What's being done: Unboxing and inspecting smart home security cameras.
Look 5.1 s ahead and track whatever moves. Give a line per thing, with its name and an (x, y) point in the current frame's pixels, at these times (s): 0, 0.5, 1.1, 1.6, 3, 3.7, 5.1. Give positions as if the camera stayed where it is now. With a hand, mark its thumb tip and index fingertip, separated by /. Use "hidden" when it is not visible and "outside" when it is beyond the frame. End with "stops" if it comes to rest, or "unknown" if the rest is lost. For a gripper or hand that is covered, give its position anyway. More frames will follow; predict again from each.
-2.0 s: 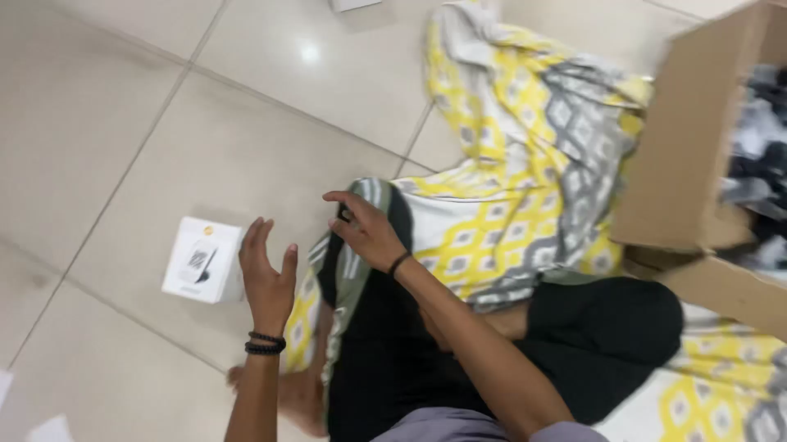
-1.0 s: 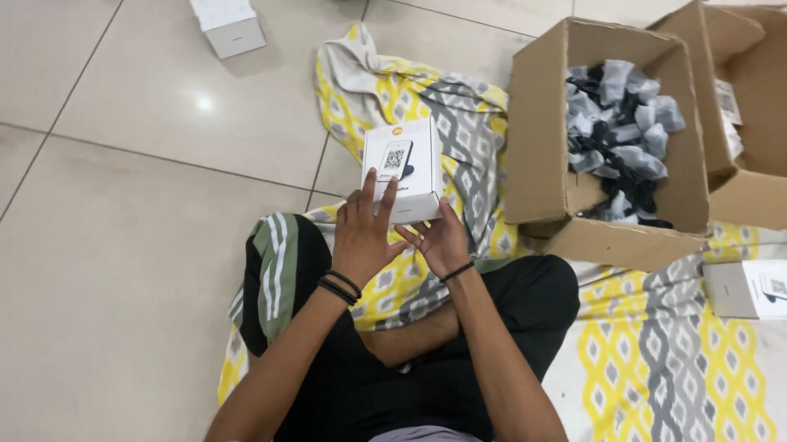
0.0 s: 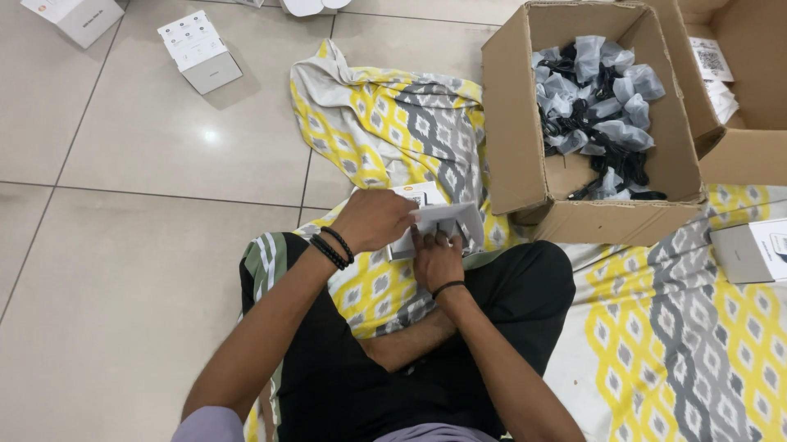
white product box with QR picture: (424, 221) (416, 225) (423, 238) (422, 224) stops
white folded cardboard insert: hidden (418, 222) (426, 189) (354, 231) (344, 225) stops
coiled black cable: hidden hidden hidden hidden (433, 221) (410, 226) (410, 226)
power adapter in translucent bag: hidden hidden hidden hidden (489, 258) (440, 271) (418, 220)
left hand: (413, 218)/(404, 218) (415, 227)/(411, 214) (413, 209)/(402, 173) (351, 241)/(331, 212) (424, 233)/(425, 221) (441, 249)/(436, 259) (347, 252)/(323, 230)
right hand: (418, 255)/(417, 229) (425, 269)/(422, 256) (429, 273)/(424, 251) (561, 185)/(561, 179) (505, 261)/(511, 251) (436, 285)/(451, 238) (364, 230)/(365, 206)

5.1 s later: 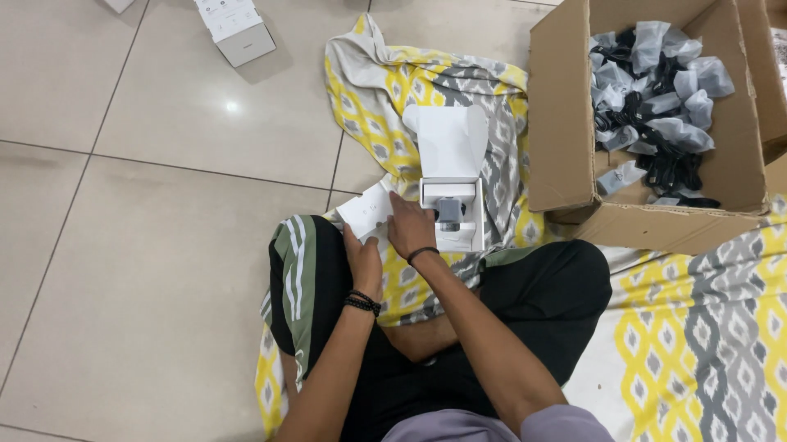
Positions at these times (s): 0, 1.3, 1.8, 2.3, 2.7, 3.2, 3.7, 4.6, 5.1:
white product box with QR picture: (451, 212) (449, 209) (450, 211) (448, 211) (447, 213) (445, 208) (445, 194) (443, 219) (441, 214)
white folded cardboard insert: (370, 210) (448, 206) (449, 210) (453, 210) (454, 213) (453, 203) (443, 191) hidden hidden
left hand: (374, 241)/(349, 216) (419, 227)/(419, 205) (429, 228)/(423, 207) (448, 233)/(453, 200) (451, 235)/(459, 196) (442, 215)/(447, 202) (394, 129)/(421, 134) (409, 174)/(416, 183) (411, 174)/(414, 204)
right hand: (391, 219)/(394, 194) (484, 216)/(485, 197) (478, 219)/(482, 204) (474, 230)/(486, 206) (469, 244)/(478, 218) (466, 242)/(478, 210) (521, 139)/(483, 144) (509, 179)/(486, 172) (493, 190)/(476, 176)

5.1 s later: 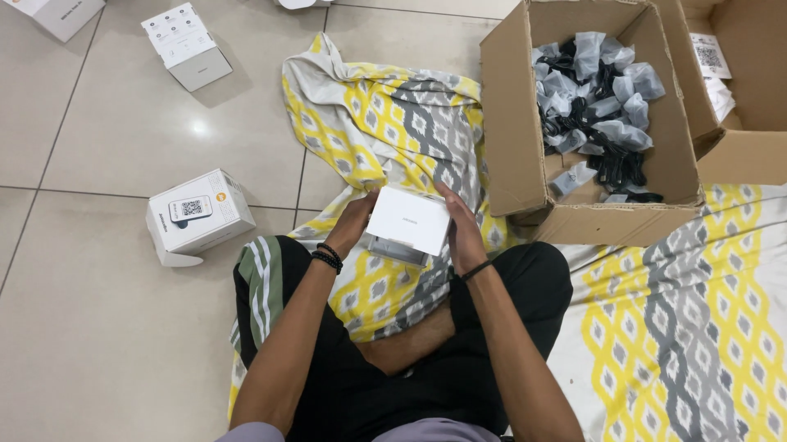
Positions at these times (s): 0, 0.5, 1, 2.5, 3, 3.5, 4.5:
white product box with QR picture: (407, 225) (409, 233) (409, 221) (767, 255) stops
white product box with QR picture: (199, 216) (199, 216) (199, 216) (199, 216) (199, 216) (216, 200) (420, 218)
left hand: (375, 188)/(381, 217) (381, 198)/(390, 193) (370, 211)/(384, 201) (725, 295)/(743, 262) (273, 254)/(259, 235) (178, 225)/(167, 215) (405, 254)/(409, 269)
right hand: (453, 198)/(437, 186) (437, 218)/(432, 201) (464, 220)/(447, 203) (775, 270)/outside (305, 241)/(303, 227) (231, 214)/(246, 191) (398, 313)/(398, 288)

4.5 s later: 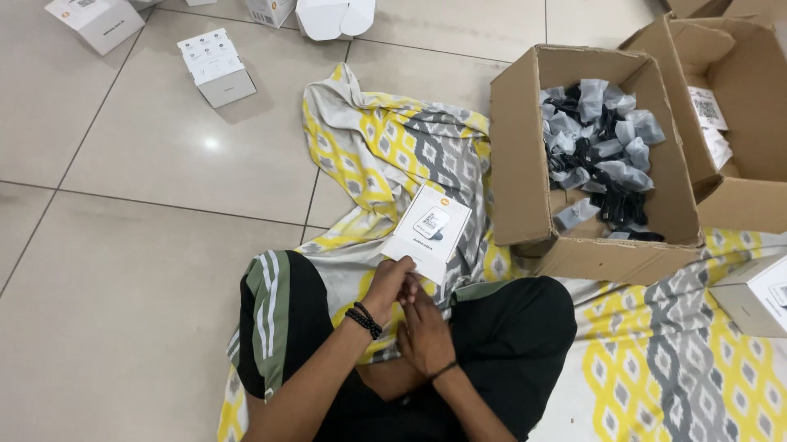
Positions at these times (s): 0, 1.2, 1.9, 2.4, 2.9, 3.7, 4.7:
white product box with QR picture: (428, 233) (428, 248) stops
white folded cardboard insert: hidden (432, 246) (344, 235) stops
power adapter in translucent bag: (575, 215) (575, 215) (575, 215) (592, 212) (610, 210) (471, 286) (422, 259)
left hand: (411, 264)/(415, 280) (423, 256)/(424, 234) (347, 242)/(325, 227) (543, 209)/(549, 198) (562, 217)/(558, 216) (470, 275)/(470, 265) (403, 272)/(405, 238)
right hand: (401, 322)/(403, 296) (433, 293)/(431, 288) (492, 251)/(499, 242) (575, 249)/(570, 233) (609, 217)/(611, 209) (473, 307)/(477, 289) (419, 257)/(418, 264)

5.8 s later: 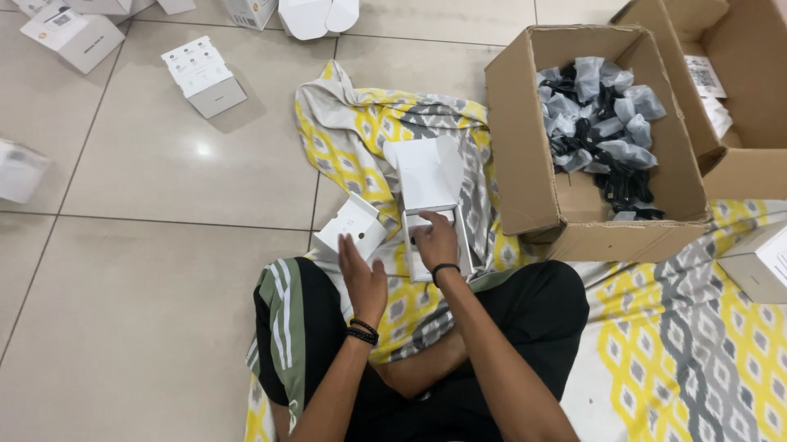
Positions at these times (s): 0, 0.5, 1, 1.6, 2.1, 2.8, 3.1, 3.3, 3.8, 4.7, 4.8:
white product box with QR picture: (437, 242) (437, 242) (437, 242) (437, 248) (435, 244) (442, 233) (444, 244) (445, 251) (451, 251) (534, 254) (628, 258)
white folded cardboard insert: (352, 230) (423, 233) (444, 242) (436, 247) (439, 237) hidden hidden hidden hidden hidden hidden
left hand: (384, 265)/(362, 235) (414, 262)/(399, 238) (428, 260)/(410, 229) (414, 261)/(414, 242) (417, 244)/(423, 227) (385, 189)/(412, 191) (403, 206)/(414, 203) (413, 221)/(420, 215) (413, 241)/(410, 223) (509, 275)/(472, 228) (589, 296)/(557, 234)
right hand: (411, 230)/(421, 215) (443, 243)/(449, 220) (479, 250)/(486, 232) (463, 260)/(467, 242) (463, 273)/(469, 240) (504, 192)/(461, 195) (492, 209)/(463, 208) (478, 222)/(459, 220) (497, 245)/(476, 231) (555, 281)/(576, 238) (627, 301)/(657, 270)

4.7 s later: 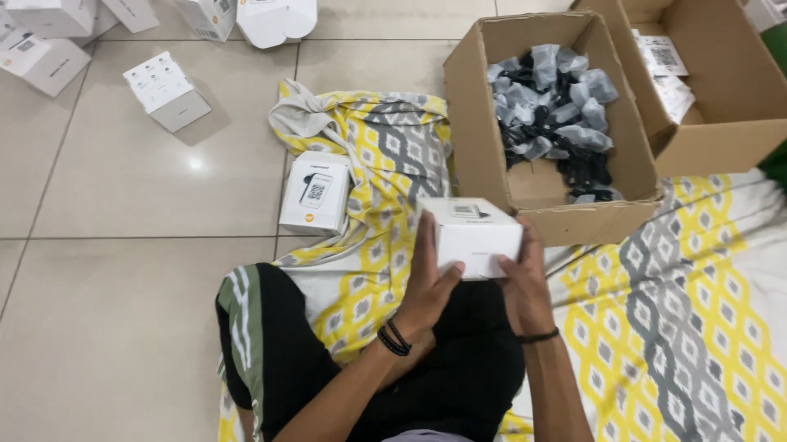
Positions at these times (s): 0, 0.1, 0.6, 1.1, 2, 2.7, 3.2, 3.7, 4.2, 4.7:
white product box with QR picture: (470, 237) (550, 233) (713, 194) (714, 198) (715, 207) stops
white product box with QR picture: (315, 193) (315, 193) (315, 193) (321, 190) (405, 241) (393, 223) (391, 233) (395, 240) (402, 244) (402, 240)
white folded cardboard insert: hidden hidden hidden hidden hidden hidden (390, 228) (400, 238) (375, 201) (334, 243)
left hand: (457, 259)/(421, 217) (530, 272)/(497, 215) (671, 220)/(676, 182) (303, 211)/(270, 199) (377, 215)/(369, 197) (393, 267)/(404, 251) (352, 157)/(358, 146) (393, 242)/(388, 222) (360, 226)/(342, 187) (326, 267)/(310, 242)
right hand: (500, 261)/(518, 216) (568, 273)/(594, 240) (720, 211)/(757, 200) (348, 216)/(357, 199) (429, 252)/(418, 245) (404, 283)/(403, 265) (403, 272)/(395, 248) (406, 285)/(398, 266) (400, 285)/(400, 271) (450, 233)/(452, 219)

